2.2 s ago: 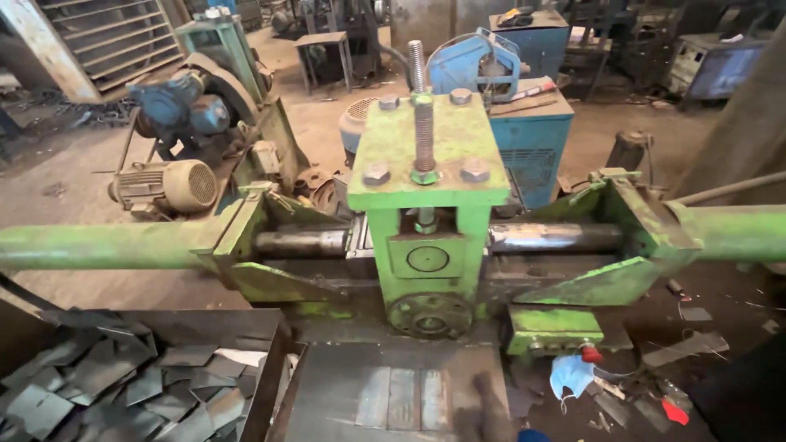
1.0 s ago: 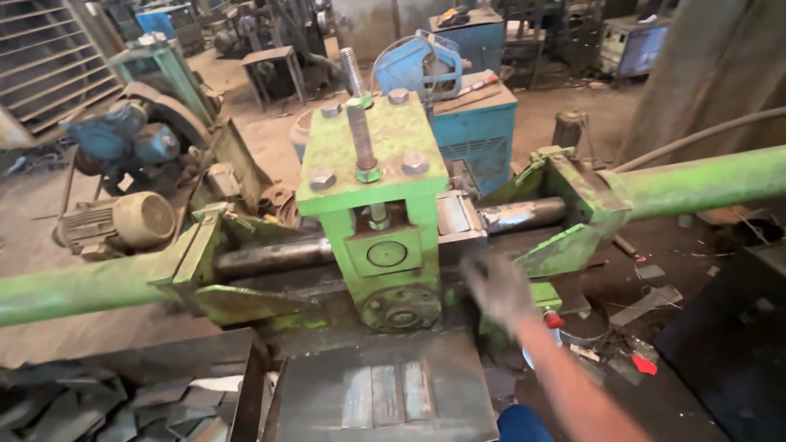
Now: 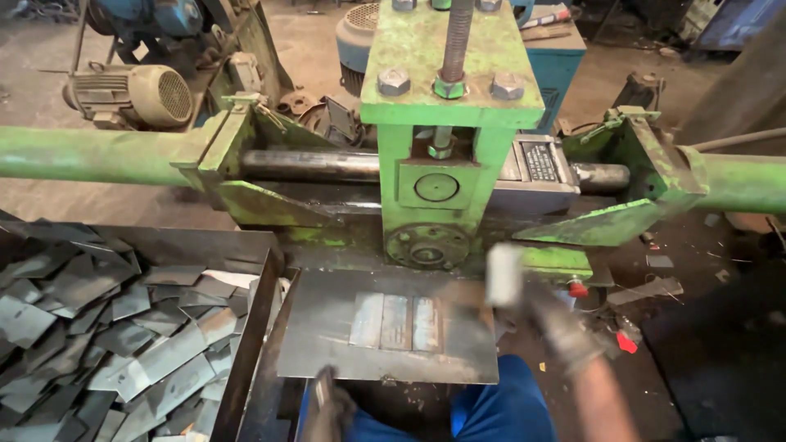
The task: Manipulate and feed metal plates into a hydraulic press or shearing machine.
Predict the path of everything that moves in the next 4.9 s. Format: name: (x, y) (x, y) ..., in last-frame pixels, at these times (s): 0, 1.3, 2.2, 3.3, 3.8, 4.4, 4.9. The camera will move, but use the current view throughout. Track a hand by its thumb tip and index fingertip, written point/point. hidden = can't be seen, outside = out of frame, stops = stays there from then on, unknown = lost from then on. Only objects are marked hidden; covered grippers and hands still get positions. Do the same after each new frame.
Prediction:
grey metal plate: (504, 275) (422, 324) (432, 322) hidden hidden hidden (428, 321)
grey metal plate: (511, 162) (511, 162) (511, 162) (429, 312) (397, 320) stops
grey metal plate: hidden (501, 169) (501, 169) (501, 169) (501, 169) (501, 169) (522, 186)
small stack of metal blanks: (322, 393) (347, 315) (346, 307) (332, 319) (343, 323) stops
left hand: (338, 418)/(332, 393) (353, 323)/(344, 303) (353, 318)/(350, 305) (341, 328)/(340, 313) (347, 333)/(344, 310) stops
right hand: (529, 286)/(516, 291) (424, 355)/(421, 288) (435, 360)/(431, 285) (447, 312)/(452, 287) (403, 336)/(403, 288) (408, 336)/(414, 276) (491, 169)/(495, 164)

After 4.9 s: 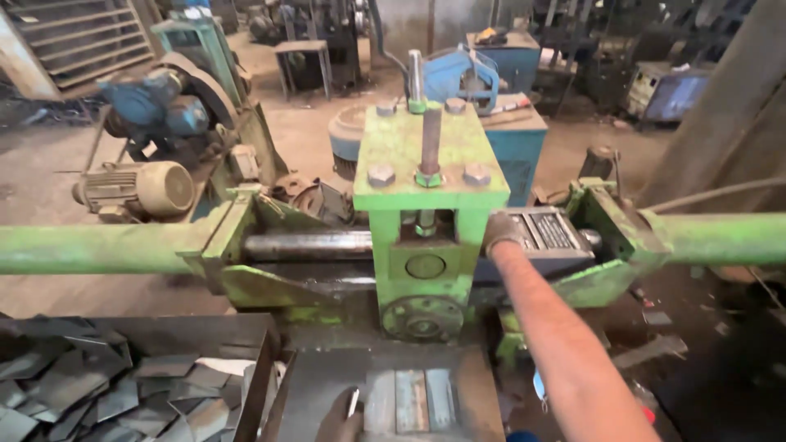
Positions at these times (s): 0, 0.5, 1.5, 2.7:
grey metal plate: (512, 247) (533, 261) (369, 399) (372, 394)
small stack of metal blanks: (352, 403) (353, 404) (338, 390) (468, 416)
left hand: (357, 411)/(349, 387) (358, 420)/(353, 392) (345, 398)/(350, 386) (391, 431)/(387, 409)
right hand: (481, 233)/(484, 228) (549, 271)/(553, 253) (367, 438)/(362, 360) (467, 438)/(475, 338)

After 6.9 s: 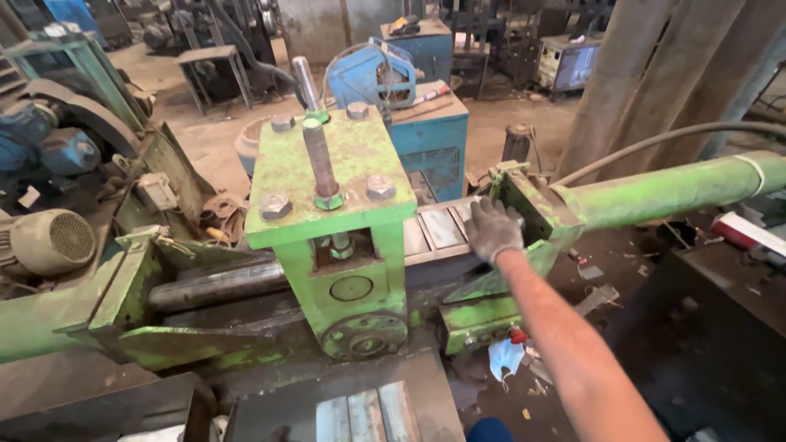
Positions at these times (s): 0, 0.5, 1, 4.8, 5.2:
rust-tinted metal plate: (467, 215) (282, 257) stops
right hand: (465, 222)/(469, 209) (436, 230)/(435, 215) (488, 344)/(507, 325) outside outside

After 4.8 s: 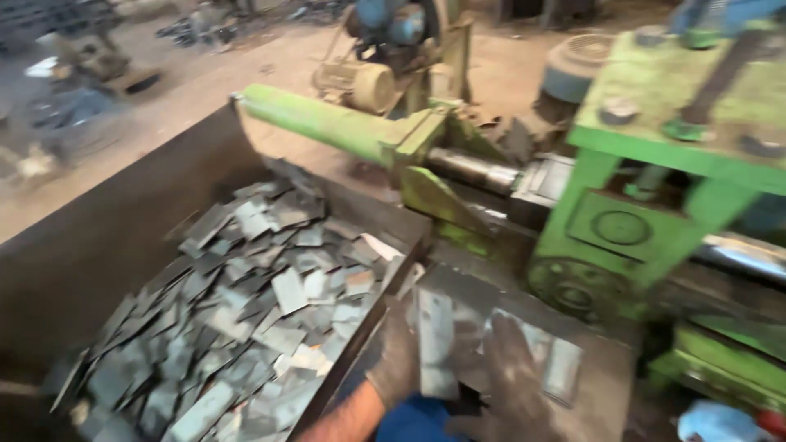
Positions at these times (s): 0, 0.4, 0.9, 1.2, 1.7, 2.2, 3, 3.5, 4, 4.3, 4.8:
small stack of metal blanks: (436, 344) (522, 397) (630, 407) (621, 406) (609, 407) (615, 398) (616, 398) (618, 397) (614, 396) (612, 393) (607, 394)
bluish metal plate: (551, 179) (551, 179) (551, 179) (551, 179) (523, 240) (501, 286) (524, 332) stops
grey-brown metal plate: (597, 162) (597, 162) (597, 162) (597, 162) (597, 162) (597, 162) (597, 162) (597, 162) (597, 162) (597, 162) (586, 260)
left hand: (383, 302)/(455, 306) (505, 360)/(557, 378) (547, 314)/(550, 299) (549, 192)/(528, 176) (503, 154)/(495, 161) (479, 293)/(476, 295) (517, 341)/(502, 315) (513, 373)/(530, 305) (519, 352)/(534, 296) (541, 184)/(524, 170) (521, 147)/(516, 144)
right hand: (454, 412)/(496, 329) outside/(529, 344) (598, 409)/(636, 372) (601, 411)/(630, 383) (585, 405)/(615, 377) (588, 405)/(630, 370) (589, 404)/(630, 369) (589, 404)/(629, 369) (587, 404)/(625, 369) (585, 403)/(623, 366) (579, 403)/(619, 365)

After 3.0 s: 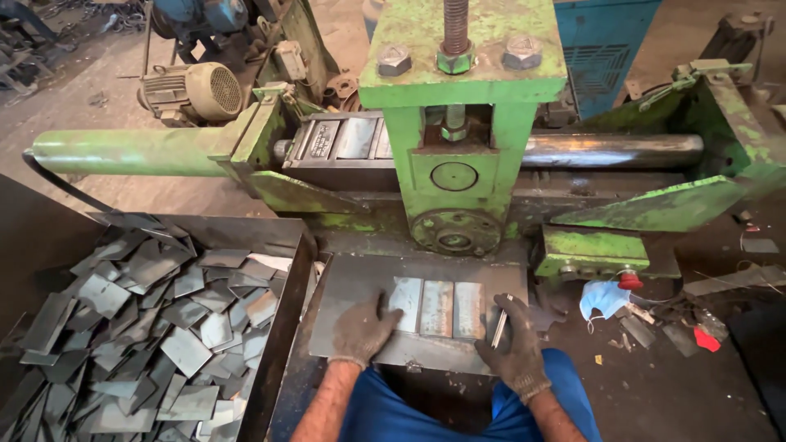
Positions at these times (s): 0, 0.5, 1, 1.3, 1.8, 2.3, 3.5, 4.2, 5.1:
grey-brown metal plate: (355, 138) (355, 138) (355, 138) (355, 138) (400, 231) (434, 300) (443, 299) stops
rust-tinted metal plate: (384, 141) (384, 141) (384, 141) (384, 141) (384, 141) (384, 141) (384, 141) hidden (467, 312)
left hand: (401, 315)/(385, 293) (410, 344)/(409, 271) (407, 324)/(407, 263) (368, 155)/(351, 145) (342, 121)/(340, 118) (417, 308)/(418, 306) (385, 225)/(371, 203) (391, 134)/(374, 128) (441, 311)/(442, 308)

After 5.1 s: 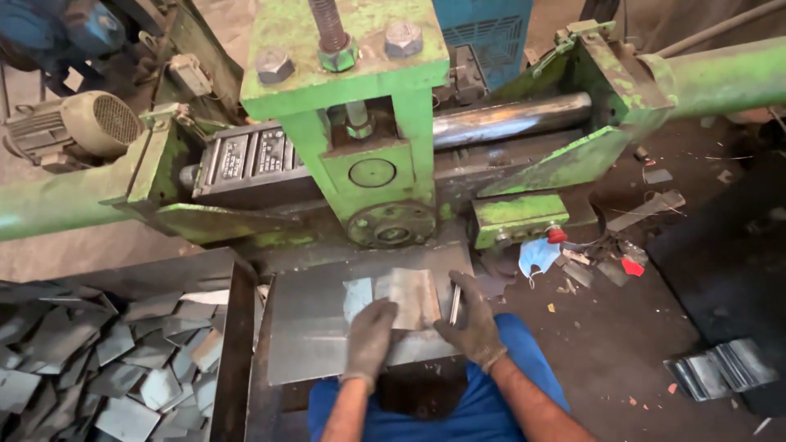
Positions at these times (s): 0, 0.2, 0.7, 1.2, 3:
rust-tinted metal plate: (414, 298) (424, 295) (432, 304) (426, 303) hidden
left hand: (389, 303)/(391, 300) (414, 304)/(412, 299) (433, 343)/(437, 269) (430, 336)/(425, 268) (313, 328)/(288, 312)
right hand: (437, 326)/(454, 276) (452, 315)/(467, 270) (456, 317)/(470, 272) (450, 319)/(466, 272) (216, 183)/(189, 132)

